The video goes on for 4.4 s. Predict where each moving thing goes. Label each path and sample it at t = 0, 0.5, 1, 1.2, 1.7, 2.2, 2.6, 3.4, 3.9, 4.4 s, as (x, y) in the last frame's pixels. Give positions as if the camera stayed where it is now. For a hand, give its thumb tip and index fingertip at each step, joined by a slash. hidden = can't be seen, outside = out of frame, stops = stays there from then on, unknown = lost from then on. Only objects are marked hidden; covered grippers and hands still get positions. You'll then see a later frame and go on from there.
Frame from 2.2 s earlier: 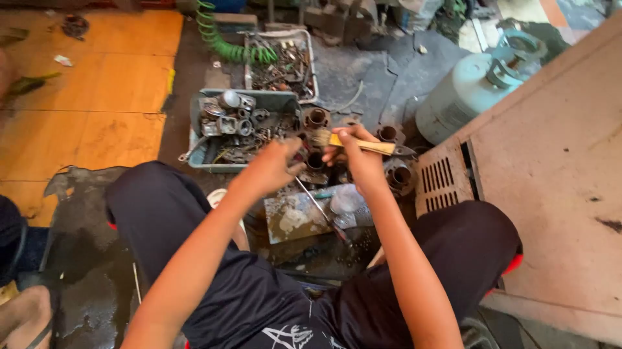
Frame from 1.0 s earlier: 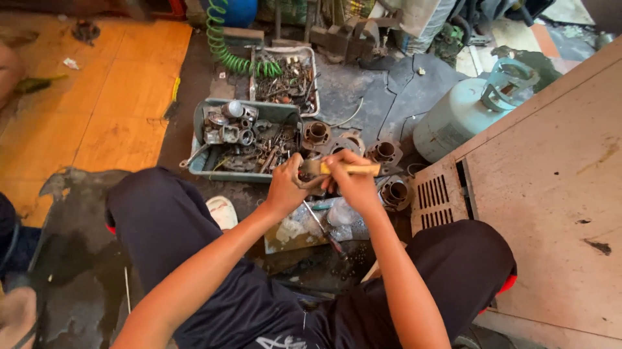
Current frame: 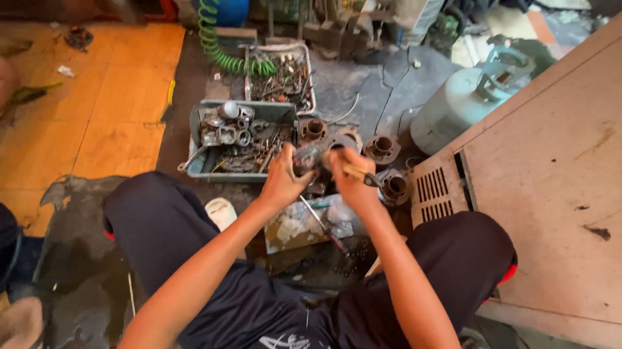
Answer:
wooden-handled paintbrush: (350, 170) (347, 169) (348, 168) (340, 177) (344, 177) (332, 195) (331, 201) (336, 188) (345, 183) (326, 192)
metal engine cover: (307, 161) (310, 165) (309, 160) (302, 165) (292, 191) (290, 183) (287, 178) (283, 171) (278, 163) (279, 166)
left hand: (311, 176)/(298, 160) (318, 180)/(303, 166) (322, 179)/(303, 164) (313, 172)/(298, 167) (301, 148)/(277, 170) (284, 139)/(286, 147) (278, 136)/(282, 143) (270, 126)/(275, 135) (257, 124)/(262, 129) (251, 134)/(254, 143)
right hand: (332, 156)/(331, 164) (329, 154)/(324, 156) (313, 176)/(312, 180) (314, 168)/(312, 174) (320, 171)/(318, 180) (315, 192)/(312, 198) (309, 200)/(310, 205) (314, 189)/(311, 195) (318, 179)/(313, 185) (310, 184)/(307, 185)

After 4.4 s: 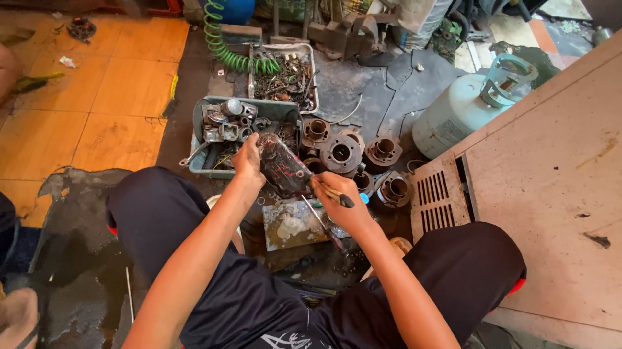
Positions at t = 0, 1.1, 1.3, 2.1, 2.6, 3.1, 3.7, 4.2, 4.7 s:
wooden-handled paintbrush: (331, 194) (325, 195) (317, 200) (360, 169) (351, 182) (344, 179) (326, 144) (294, 123) (283, 117)
metal engine cover: (284, 167) (300, 175) (303, 174) (289, 155) (292, 165) (311, 187) (295, 180) (271, 165) (266, 163)
plastic bottle with blue cap: (355, 207) (355, 207) (355, 207) (355, 207) (355, 207) (355, 207) (355, 207) (345, 203) (388, 185)
left hand: (257, 134)/(259, 143) (289, 144)/(290, 151) (282, 147)/(286, 154) (254, 131)/(263, 140) (248, 127)/(274, 138) (303, 147)/(329, 167) (296, 153)/(319, 157) (261, 141)/(292, 135) (251, 135)/(284, 131)
right hand: (315, 185)/(312, 187) (305, 189)/(303, 187) (301, 202)/(309, 203) (346, 160)/(343, 159) (343, 164)/(334, 165) (324, 188)/(323, 179) (377, 150)/(388, 136) (353, 201)/(368, 189) (385, 202)/(384, 201)

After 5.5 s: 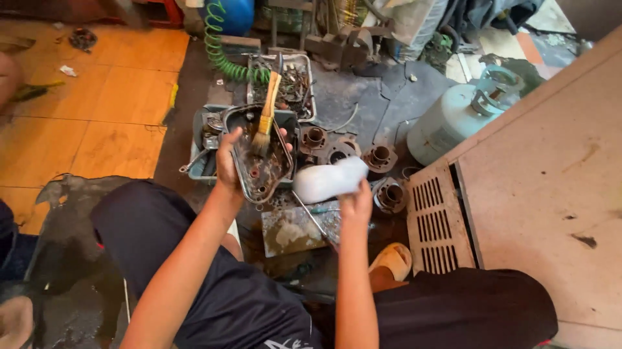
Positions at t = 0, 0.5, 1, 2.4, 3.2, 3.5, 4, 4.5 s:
wooden-handled paintbrush: (268, 107) (272, 108) (269, 110) (317, 137) (319, 140) (315, 139) (303, 132) (321, 154)
metal engine cover: (259, 153) (260, 157) (259, 162) (295, 177) (298, 177) (295, 177) (287, 171) (294, 188)
plastic bottle with blue cap: (329, 180) (345, 193) (322, 202) (320, 208) (319, 206) (306, 187) (332, 213) (328, 211)
left hand: (240, 128)/(271, 123) (245, 131)/(276, 125) (240, 129)/(271, 124) (290, 152)/(306, 159) (292, 154)/(306, 165) (291, 149)/(304, 162) (284, 138)/(304, 156) (300, 154)/(318, 172)
right hand: (344, 183)/(350, 174) (361, 192)/(362, 191) (331, 200)/(337, 198) (314, 188)/(308, 159) (319, 188)/(323, 167) (335, 173)/(342, 148) (345, 211)/(350, 193) (366, 176)/(360, 154)

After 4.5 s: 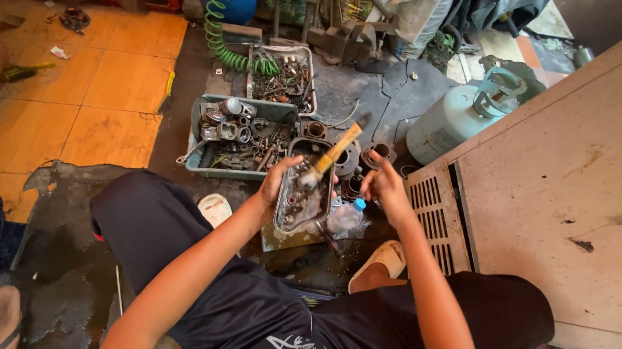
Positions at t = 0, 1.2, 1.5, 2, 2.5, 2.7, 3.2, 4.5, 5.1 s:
wooden-handled paintbrush: (333, 153) (331, 187) (324, 205) (327, 203) (332, 188) (329, 186) (324, 207) (331, 204) (331, 184)
metal engine cover: (304, 186) (307, 200) (307, 199) (309, 198) (311, 189) (311, 181) (313, 184) stops
left hand: (312, 152)/(329, 171) (299, 166)/(306, 173) (309, 168)/(317, 178) (302, 166)/(310, 175) (292, 161)/(312, 173) (300, 162)/(321, 172) (304, 183)/(313, 189) (308, 194)/(308, 188) (311, 177)/(318, 189)
right hand: (374, 176)/(369, 154) (314, 188)/(318, 195) (312, 208)/(317, 209) (318, 209)/(323, 215) (327, 186)/(325, 191) (326, 185)/(330, 192) (318, 203)/(324, 211) (329, 206)/(327, 213) (322, 186)/(324, 189)

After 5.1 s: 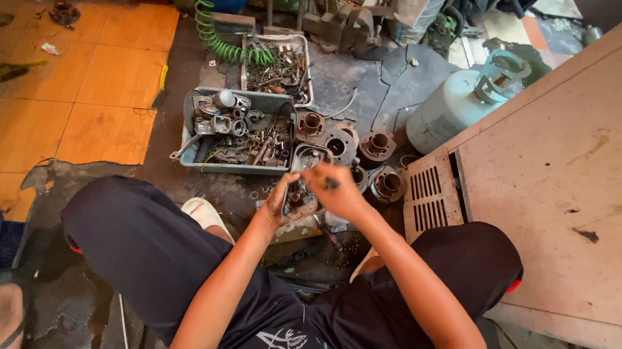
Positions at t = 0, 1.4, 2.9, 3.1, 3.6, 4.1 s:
left hand: (301, 172)/(309, 184) (298, 163)/(304, 179) (297, 166)/(308, 181) (293, 160)/(311, 179) stops

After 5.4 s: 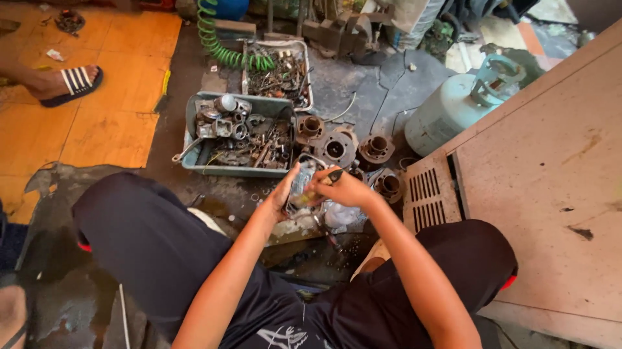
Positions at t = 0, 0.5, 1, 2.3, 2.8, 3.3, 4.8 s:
wooden-handled paintbrush: (320, 186) (330, 172) (326, 184) (324, 177) (327, 183) (323, 178) (324, 194)
left hand: (296, 159)/(315, 181) (299, 165)/(319, 185) (302, 165)/(321, 182) (304, 165)/(302, 174) (298, 164)/(312, 176) (296, 166)/(307, 177) (303, 169)/(314, 182)
right hand: (315, 187)/(313, 189) (323, 174)/(318, 177) (313, 182)/(315, 190) (320, 185)/(317, 184) (324, 189)/(319, 186) (314, 184)/(311, 185) (321, 195)/(316, 197)

